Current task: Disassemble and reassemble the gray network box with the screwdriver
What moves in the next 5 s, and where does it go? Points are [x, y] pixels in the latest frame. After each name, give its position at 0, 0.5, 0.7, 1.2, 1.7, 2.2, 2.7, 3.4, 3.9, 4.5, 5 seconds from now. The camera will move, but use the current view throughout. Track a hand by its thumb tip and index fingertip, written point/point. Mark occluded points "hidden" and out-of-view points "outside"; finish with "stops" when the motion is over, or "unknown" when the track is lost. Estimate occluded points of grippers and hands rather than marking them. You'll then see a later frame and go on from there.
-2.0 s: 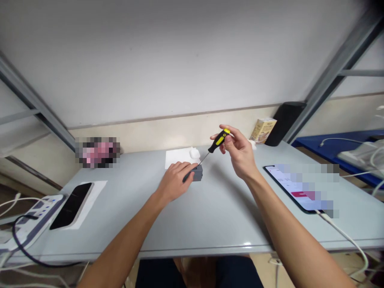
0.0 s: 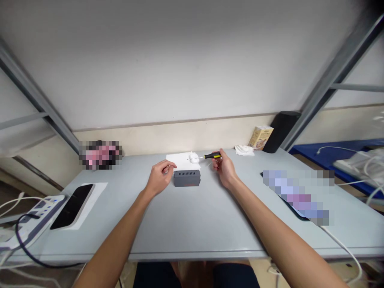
black and yellow screwdriver: [208, 156] [200, 160] [199, 161] [199, 161] [199, 160] [197, 161] [185, 154] [186, 152] stops
right hand: [219, 147]/[214, 153] [210, 149]/[204, 155] [210, 149]/[204, 155] [210, 149]/[203, 155] [210, 149]/[203, 155] [209, 150]/[203, 155] [186, 144]/[186, 140] [186, 148]/[189, 138] [189, 147]/[191, 136] [192, 145]/[195, 135] [192, 145]/[196, 135]

